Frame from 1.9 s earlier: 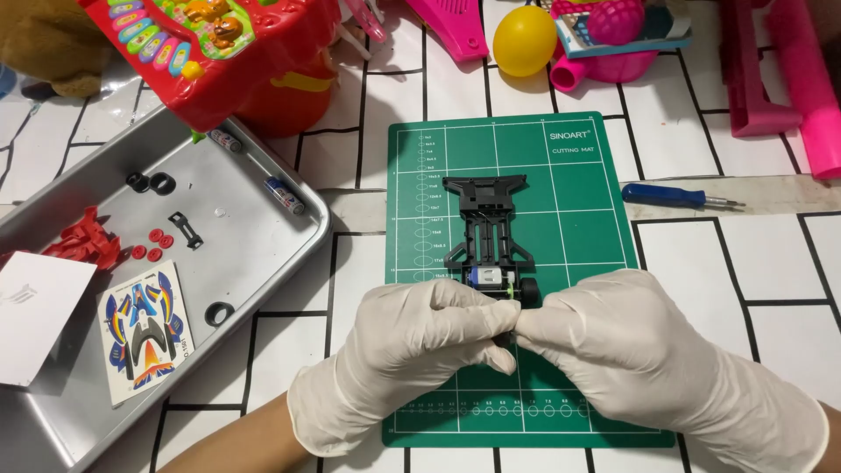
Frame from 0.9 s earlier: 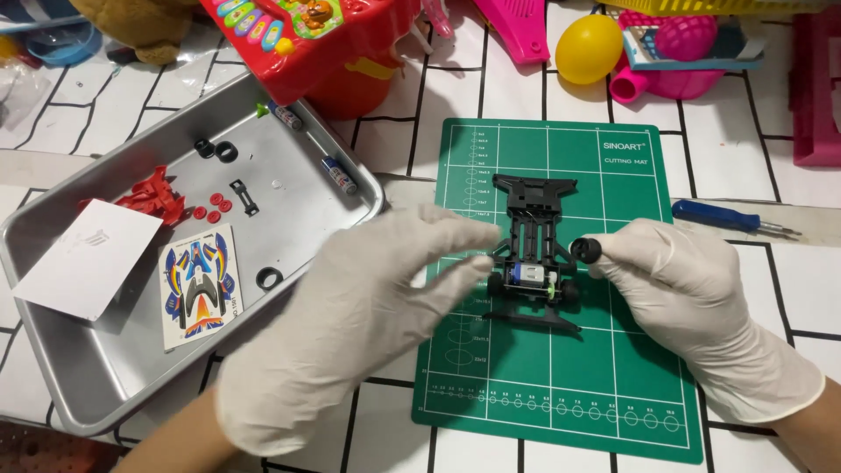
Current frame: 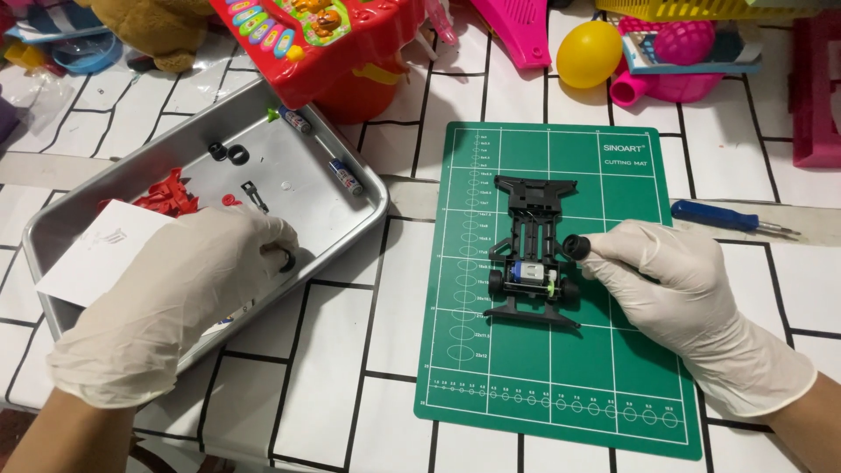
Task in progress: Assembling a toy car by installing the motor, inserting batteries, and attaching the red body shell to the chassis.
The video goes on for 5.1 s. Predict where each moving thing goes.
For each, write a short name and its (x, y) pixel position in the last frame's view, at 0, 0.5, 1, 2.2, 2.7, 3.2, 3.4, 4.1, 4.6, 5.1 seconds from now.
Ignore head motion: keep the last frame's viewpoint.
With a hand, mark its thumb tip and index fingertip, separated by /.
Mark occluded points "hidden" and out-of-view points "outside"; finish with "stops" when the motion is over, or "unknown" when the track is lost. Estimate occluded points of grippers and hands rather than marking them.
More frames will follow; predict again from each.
black wheel hub with metal axle: (576, 247) (571, 253) (572, 248) (561, 266) (559, 270) stops
black rubber tire: (285, 260) (503, 253) (557, 236) (555, 263) (554, 269) stops
left hand: (268, 267)/(287, 266) (496, 250)/(517, 246) (552, 248)/(563, 215) (549, 284)/(555, 246) (550, 284)/(557, 253) (548, 287)/(555, 250) (548, 291)/(552, 251) (548, 282)/(561, 257) (557, 300)/(560, 248) (559, 302)/(561, 250)
right hand: (583, 254)/(587, 251) (578, 258)/(577, 247) (579, 254)/(582, 242) (572, 268)/(572, 256) (569, 271)/(571, 264) (569, 271)/(571, 266) (569, 273)/(574, 268) (567, 274)/(572, 266) (575, 271)/(574, 266) (573, 272)/(580, 276)

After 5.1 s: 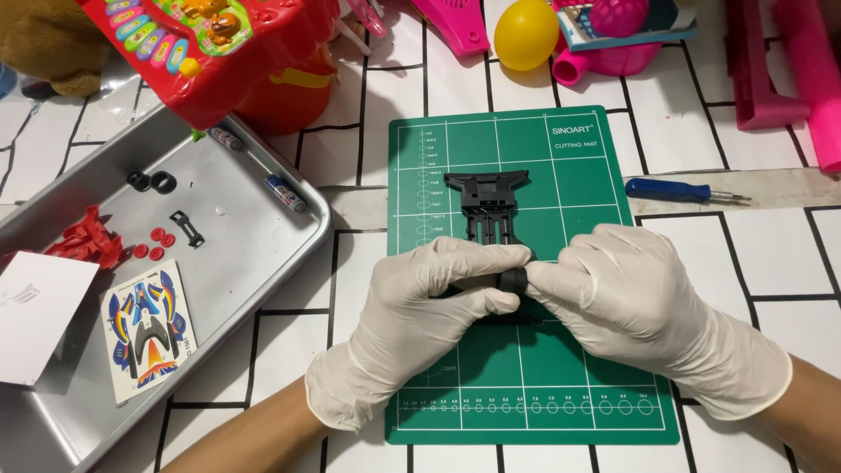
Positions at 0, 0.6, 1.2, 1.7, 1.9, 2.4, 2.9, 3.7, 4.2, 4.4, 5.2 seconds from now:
black wheel hub with metal axle: (516, 280) (516, 284) (516, 286) (515, 288) (515, 290) (513, 291) (513, 293) (513, 298) (519, 287) (519, 292) (515, 299)
black rubber tire: (513, 280) (512, 284) (512, 286) (512, 288) (511, 290) (510, 291) (510, 293) (510, 298) (518, 287) (517, 292) (514, 299)
left hand: (519, 307)/(514, 253) (516, 305)/(518, 258) (513, 310)/(515, 260) (515, 312)/(516, 263) (515, 310)/(516, 263) (514, 315)/(513, 263) (516, 319)/(512, 264) (516, 324)/(512, 267) (509, 312)/(514, 258) (512, 270)/(513, 289) (503, 301)/(510, 276)
right hand: (531, 272)/(538, 276) (528, 276)/(539, 279) (529, 281)/(534, 278) (528, 283)/(538, 283) (529, 285)/(535, 282) (526, 284)/(534, 284) (528, 283)/(534, 286) (530, 287)/(535, 292) (534, 284)/(534, 277) (532, 290)/(537, 282) (532, 295)/(533, 291)

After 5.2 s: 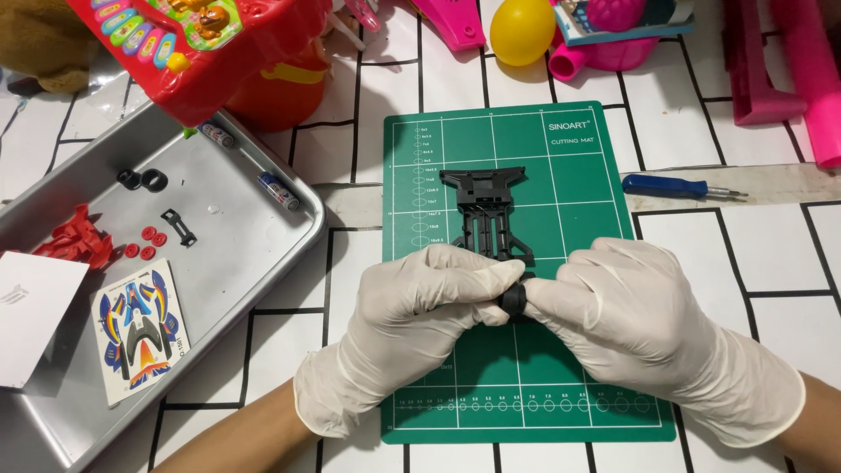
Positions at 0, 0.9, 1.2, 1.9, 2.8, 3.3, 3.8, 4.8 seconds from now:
black wheel hub with metal axle: (514, 300) (519, 310) (518, 312) (522, 295) (517, 310) (513, 295) (519, 305) (542, 286)
black rubber tire: (513, 300) (518, 310) (517, 312) (522, 295) (515, 311) (513, 295) (519, 305) (531, 298)
left hand: (501, 301)/(508, 276) (514, 293)/(518, 301) (515, 294)/(516, 306) (516, 316)/(519, 264) (517, 339)/(507, 285) (510, 328)/(504, 244) (514, 335)/(515, 275) (528, 334)/(525, 273)
right hand: (530, 295)/(532, 291) (535, 302)/(535, 299) (536, 307)/(535, 300) (537, 295)/(538, 288) (547, 304)/(532, 295) (538, 295)/(533, 279) (539, 295)/(530, 283) (547, 291)/(543, 288)

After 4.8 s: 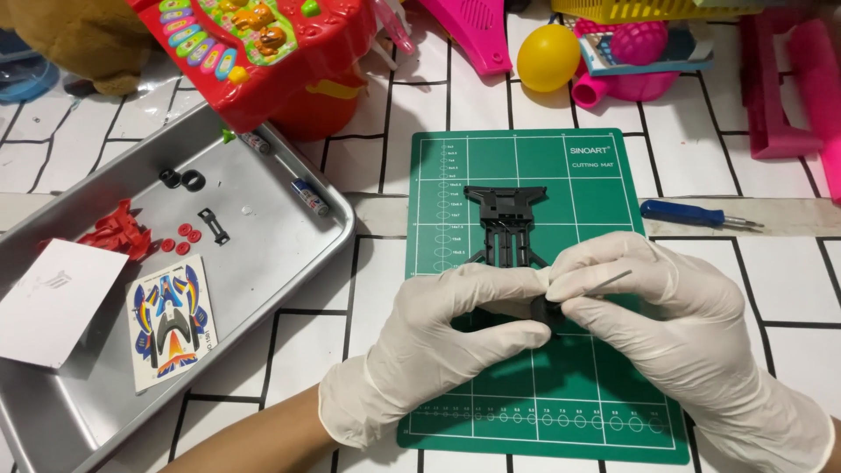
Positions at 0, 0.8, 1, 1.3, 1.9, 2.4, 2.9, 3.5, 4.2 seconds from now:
black wheel hub with metal axle: (559, 298) (547, 223) (548, 223) (546, 232) (549, 234) (548, 227) (547, 226) (555, 221) (554, 222)
black wheel hub: (170, 177) (170, 177) (170, 177) (170, 177) (170, 177) (170, 177) (170, 177) (170, 183) (363, 243)
left hand: (543, 343)/(543, 285) (390, 281)/(385, 288) (221, 237)/(226, 231) (146, 215)/(174, 203) (185, 204)/(196, 208) (176, 218)/(199, 216) (133, 207)/(141, 193) (160, 191)/(183, 184) (349, 257)/(399, 198)
right hand: (563, 303)/(560, 300) (571, 230)/(557, 216) (568, 230)/(562, 220) (568, 234)/(562, 229) (571, 236)/(563, 230) (573, 230)/(564, 224) (572, 228)/(561, 223) (584, 221)/(567, 215) (583, 221)/(564, 213)

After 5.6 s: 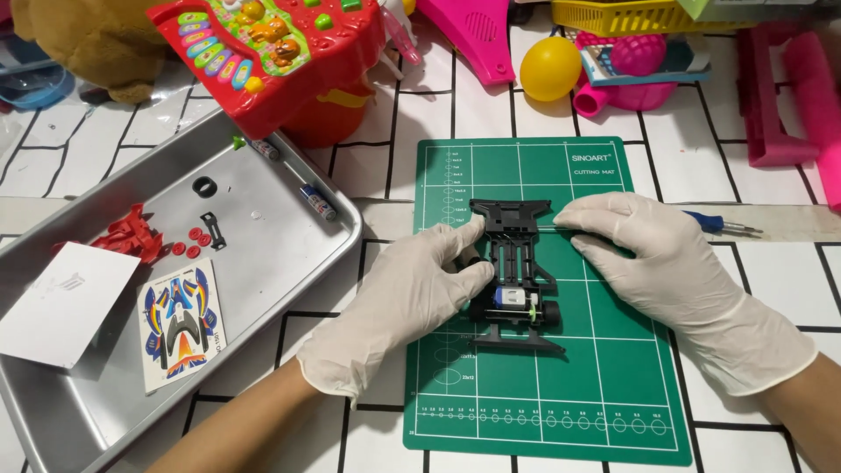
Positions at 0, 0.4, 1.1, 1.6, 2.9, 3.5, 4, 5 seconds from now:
black toy car chassis with motor: (514, 275) (514, 276) (516, 277) (516, 279) (523, 277) (528, 281) (535, 285) (566, 303)
black wheel hub with metal axle: (556, 230) (553, 232) (558, 235) (559, 235) (565, 231) (564, 232) (576, 236) (603, 246)
black rubber tire: hidden hidden (559, 235) (560, 235) (568, 231) (565, 232) (578, 236) (605, 246)
black wheel hub: (463, 260) (465, 264) (467, 265) (470, 264) (473, 259) (483, 262) (498, 265) (513, 258)
left hand: (489, 271)/(481, 221) (489, 273)/(482, 221) (493, 277)/(485, 223) (492, 276)/(487, 224) (493, 265)/(491, 222) (492, 272)/(498, 237) (500, 274)/(508, 235) (513, 267)/(514, 241)
right hand: (572, 237)/(559, 221) (562, 244)/(553, 221) (559, 244)/(556, 219) (560, 243)/(556, 221) (565, 237)/(560, 217) (570, 239)/(565, 212) (576, 233)/(566, 163) (561, 256)/(552, 200)

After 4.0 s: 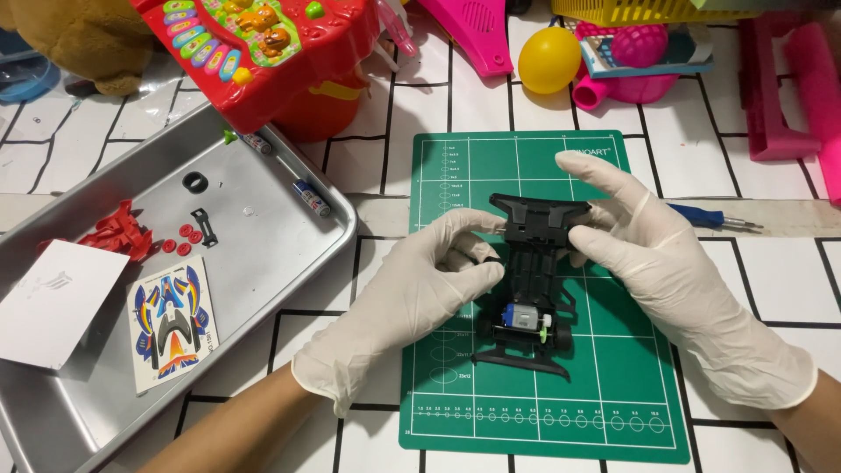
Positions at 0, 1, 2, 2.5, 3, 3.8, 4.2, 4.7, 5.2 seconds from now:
black toy car chassis with motor: (531, 282) (563, 300) (562, 302) (563, 303) (566, 310) stops
black wheel hub with metal axle: (573, 232) (600, 243) (596, 244) (599, 244) (599, 245) (599, 255) stops
black rubber tire: (574, 232) (602, 243) (599, 244) (601, 244) (602, 245) (602, 255) stops
black wheel hub: (493, 263) (508, 255) (507, 253) (510, 254) (513, 262) stops
left hand: (495, 272)/(503, 232) (508, 264)/(509, 238) (510, 266)/(511, 241) (515, 271)/(513, 240) (514, 272)/(521, 249) (519, 283)/(517, 247) stops
right hand: (573, 230)/(562, 157) (557, 253)/(548, 195) (553, 254)/(546, 211) (555, 250)/(543, 215) (558, 251)/(546, 225) (562, 261)/(570, 260) stops

